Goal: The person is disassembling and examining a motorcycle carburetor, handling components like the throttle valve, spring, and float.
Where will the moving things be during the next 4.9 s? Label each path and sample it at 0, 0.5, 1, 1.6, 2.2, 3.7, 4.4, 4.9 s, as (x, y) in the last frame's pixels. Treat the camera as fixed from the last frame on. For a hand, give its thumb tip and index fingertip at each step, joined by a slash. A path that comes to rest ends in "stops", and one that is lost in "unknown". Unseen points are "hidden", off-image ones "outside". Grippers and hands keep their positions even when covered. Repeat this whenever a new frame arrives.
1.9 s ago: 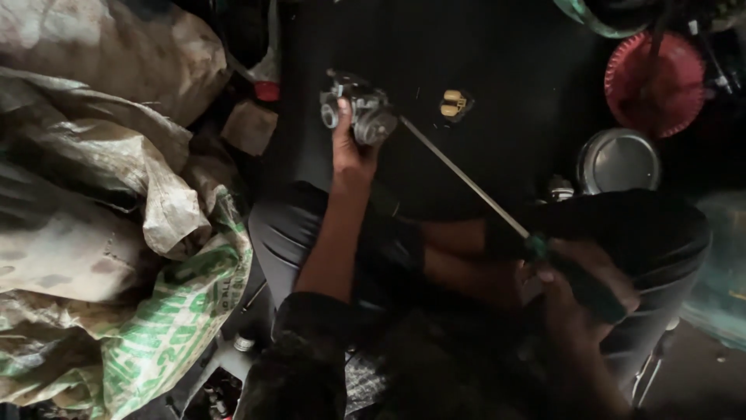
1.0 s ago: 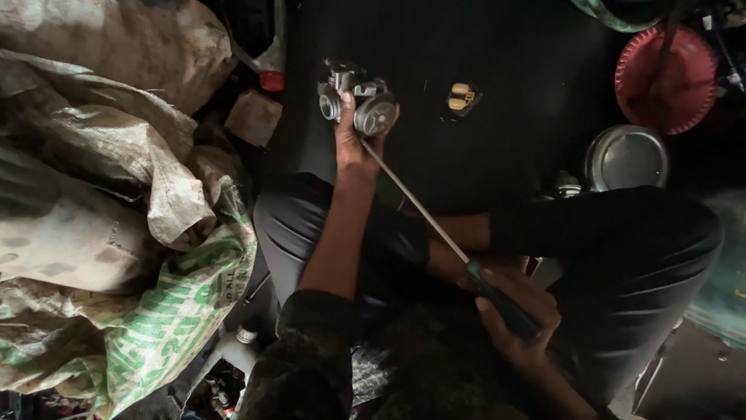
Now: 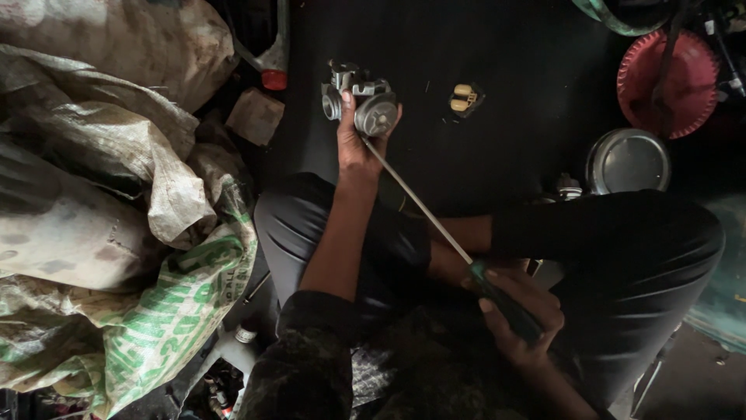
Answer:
grey metal carburetor body: (359, 100) (358, 101) (355, 99) (361, 100) (361, 95) (355, 86) (355, 94) (388, 88)
long green-handled screwdriver: (452, 243) (454, 240) (454, 242) (443, 251) (446, 241) (420, 240) (525, 196) (482, 71)
left hand: (346, 96)/(362, 92) (347, 96)/(362, 91) (336, 99)/(353, 85) (355, 98)/(352, 81) (362, 96)/(341, 82) (357, 91)/(335, 83) (329, 97)/(352, 85) (352, 103)/(400, 71)
right hand: (487, 299)/(494, 275) (491, 295)/(497, 271) (489, 313)/(498, 266) (474, 316)/(474, 285) (481, 294)/(480, 268) (450, 300)/(448, 287) (511, 289)/(520, 261) (400, 134)/(432, 116)

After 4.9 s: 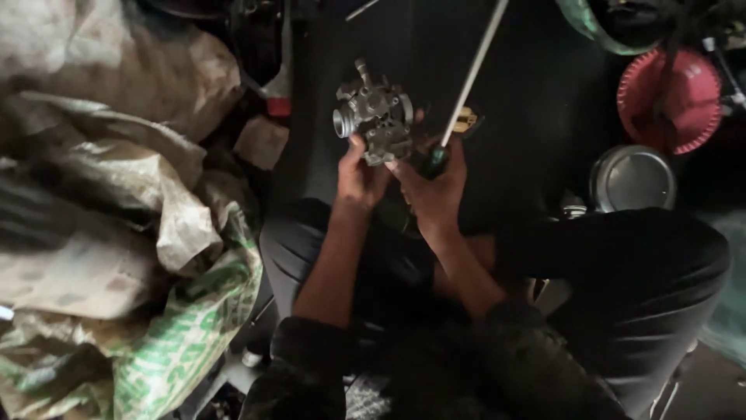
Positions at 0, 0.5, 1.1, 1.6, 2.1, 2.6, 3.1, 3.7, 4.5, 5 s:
grey metal carburetor body: (375, 117) (387, 122) (347, 113) (346, 120) (349, 117) (350, 117) (351, 118) (352, 120) (359, 117) (360, 117)
long green-handled screwdriver: (463, 96) (469, 99) (461, 205) (451, 229) (452, 223) (450, 223) (460, 226) (455, 227) (472, 228) (468, 228)
left hand: (341, 134)/(388, 99) (392, 146)/(415, 138) (355, 131)/(359, 104) (343, 129)/(362, 107) (347, 134)/(372, 111) (348, 133)/(373, 110) (353, 136)/(374, 111) (356, 135)/(375, 118) (361, 140)/(383, 122) (357, 140)/(385, 118)
right hand: (390, 159)/(419, 141) (410, 148)/(426, 135) (479, 291)/(488, 243) (474, 302)/(475, 260) (477, 294)/(477, 253) (480, 294)/(479, 255) (493, 293)/(505, 258) (486, 297)/(491, 269) (504, 289)/(502, 262) (526, 276)/(498, 271)

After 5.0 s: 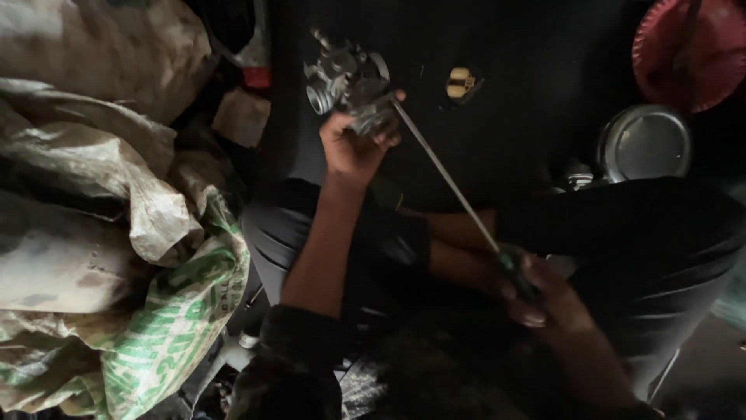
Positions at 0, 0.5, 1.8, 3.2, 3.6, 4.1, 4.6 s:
grey metal carburetor body: (352, 87) (371, 86) (453, 159) (457, 142) stops
long green-handled screwdriver: (469, 207) (525, 137) (529, 78) stops
yellow twin carburetor float: (460, 82) (460, 82) (460, 82) (460, 82) (460, 82) (464, 82) (500, 57)
small dark grey plastic baffle: (471, 90) (471, 90) (471, 90) (471, 90) (473, 89) (475, 89) (516, 68)
left hand: (349, 113)/(380, 87) (399, 115)/(369, 82) (440, 195)/(437, 132) (401, 105)/(406, 75) (403, 98)/(400, 75) (406, 104)/(403, 80) (440, 109)/(440, 65)
right hand: (531, 260)/(501, 254) (517, 191)/(535, 160) (452, 183)/(470, 144) (501, 124)/(510, 113) (468, 107)/(476, 68) (460, 101)/(470, 77) (481, 91)/(493, 48)

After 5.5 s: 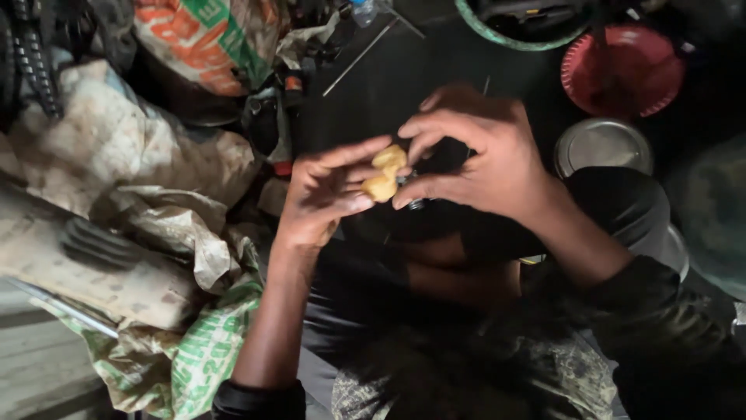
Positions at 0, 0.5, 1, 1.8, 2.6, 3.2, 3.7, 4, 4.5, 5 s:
yellow twin carburetor float: (386, 173) (417, 148) (381, 152) (390, 144) (398, 147) (506, 226) (538, 260) (534, 261) (517, 270) (493, 268)
small dark grey plastic baffle: (407, 167) (461, 129) (455, 156) stops
left hand: (378, 205)/(384, 143) (419, 166)/(416, 126) (384, 165)/(372, 144) (392, 152)/(375, 132) (399, 157)/(385, 133) (508, 249)/(507, 195) (552, 291)/(533, 224) (556, 300)/(524, 233) (551, 304)/(498, 257) (523, 295)/(474, 258)
right hand: (394, 201)/(402, 133) (480, 140)/(487, 113) (467, 156)/(463, 151) (466, 168)/(455, 163) (471, 170)/(471, 169) (562, 240)/(573, 221) (615, 256)/(698, 284) (597, 245)/(677, 277) (545, 249)/(610, 263) (514, 249)/(559, 258)

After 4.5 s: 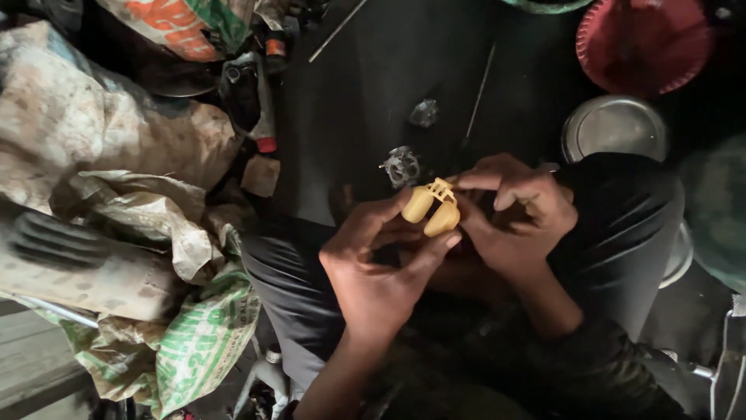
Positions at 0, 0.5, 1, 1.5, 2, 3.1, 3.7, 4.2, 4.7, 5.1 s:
yellow twin carburetor float: (432, 207) (413, 207) (389, 201) (394, 170) (397, 158) (407, 164) stops
left hand: (452, 233)/(411, 193) (436, 228)/(393, 196) (411, 220)/(373, 192) (410, 181)/(383, 166) (412, 165)/(388, 162) (419, 167)/(396, 171) (420, 167)/(396, 166) (413, 169)/(396, 163) (411, 171)/(398, 162) (413, 176)/(394, 165)
right hand: (455, 187)/(501, 196) (444, 192)/(478, 199) (437, 184)/(464, 183) (446, 164)/(458, 148) (443, 169)/(452, 155) (435, 173)/(444, 158) (436, 169)/(445, 157) (421, 168)/(417, 158) stops

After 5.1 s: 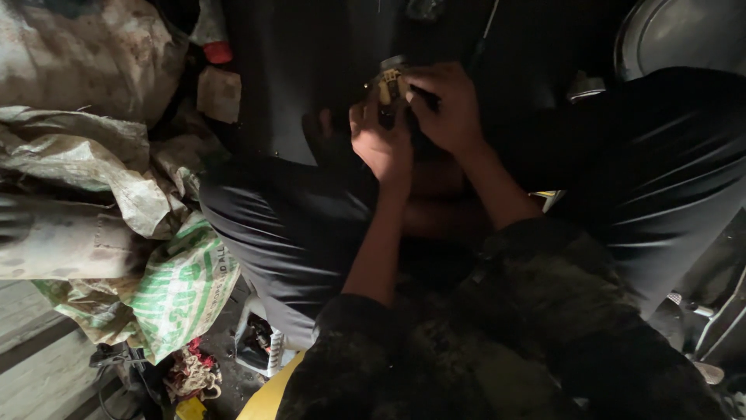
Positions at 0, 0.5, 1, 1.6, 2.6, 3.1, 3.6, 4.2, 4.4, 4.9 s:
thin metal float pin: (379, 6) (379, 6) (379, 6) hidden hidden hidden hidden outside (416, 56) (410, 83)
left hand: (401, 101)/(374, 87) (395, 99)/(374, 85) (399, 103)/(381, 87) (403, 105)/(379, 89) (415, 103)/(345, 63) (341, 66)/(250, 17) (338, 56)/(291, 34) (350, 67)/(343, 47) (363, 72)/(362, 58) (389, 78)/(388, 66)
right hand: (410, 93)/(405, 74) (408, 94)/(401, 78) (413, 97)/(403, 75) (413, 98)/(406, 76) (391, 6)/outside (416, 21)/(402, 9) (409, 23)/(398, 5) (393, 2)/outside (423, 58)/(417, 51) (411, 81)/(427, 79)

